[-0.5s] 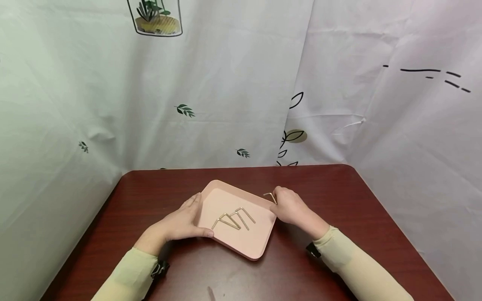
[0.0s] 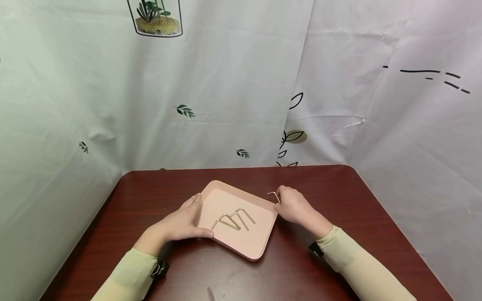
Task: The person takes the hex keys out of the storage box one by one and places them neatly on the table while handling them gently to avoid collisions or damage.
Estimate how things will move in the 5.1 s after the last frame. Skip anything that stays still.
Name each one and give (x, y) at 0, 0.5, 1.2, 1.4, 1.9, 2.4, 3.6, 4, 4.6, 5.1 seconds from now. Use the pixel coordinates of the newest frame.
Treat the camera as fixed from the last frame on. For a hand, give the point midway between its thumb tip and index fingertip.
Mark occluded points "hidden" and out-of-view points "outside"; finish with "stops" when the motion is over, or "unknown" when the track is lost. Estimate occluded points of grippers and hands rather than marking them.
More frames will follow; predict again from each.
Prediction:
gold hex key: (277, 197) (282, 197) (288, 196) (290, 195) (296, 194) (300, 193) (303, 195) stops
right hand: (276, 204) (281, 203) (288, 202) (290, 201) (295, 200) (301, 199) (305, 202) stops

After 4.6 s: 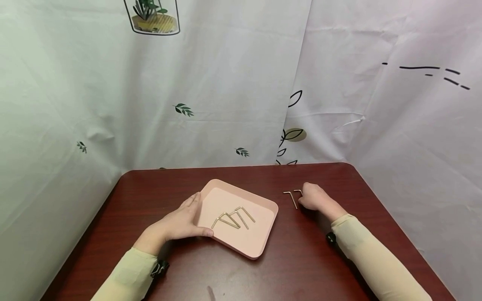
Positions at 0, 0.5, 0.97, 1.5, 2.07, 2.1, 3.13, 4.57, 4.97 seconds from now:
right hand: (305, 201) (304, 201) (303, 201) (303, 201) (302, 200) (302, 199) (291, 193) (262, 194) (255, 197)

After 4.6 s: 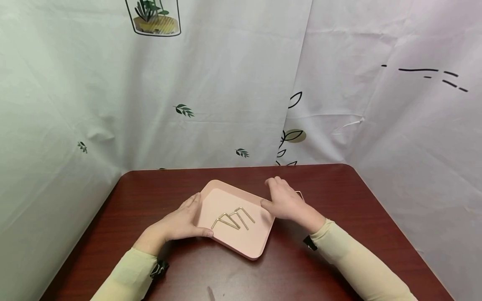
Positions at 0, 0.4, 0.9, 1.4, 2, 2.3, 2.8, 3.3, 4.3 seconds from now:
right hand: (262, 194) (255, 198) (249, 202) (247, 206) (245, 210) (246, 212) (248, 217) stops

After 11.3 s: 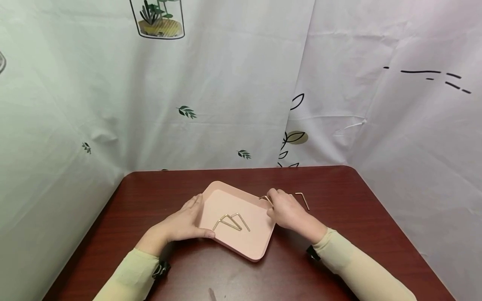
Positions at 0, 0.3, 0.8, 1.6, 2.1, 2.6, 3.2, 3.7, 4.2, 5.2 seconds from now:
gold hex key: (268, 201) (272, 200) (278, 199) (289, 196) (298, 194) (305, 192) (312, 190) (316, 192) (315, 195) (313, 196)
right hand: (269, 207) (272, 206) (277, 205) (288, 202) (297, 200) (305, 198) (313, 195) (315, 196) (314, 198) (314, 201)

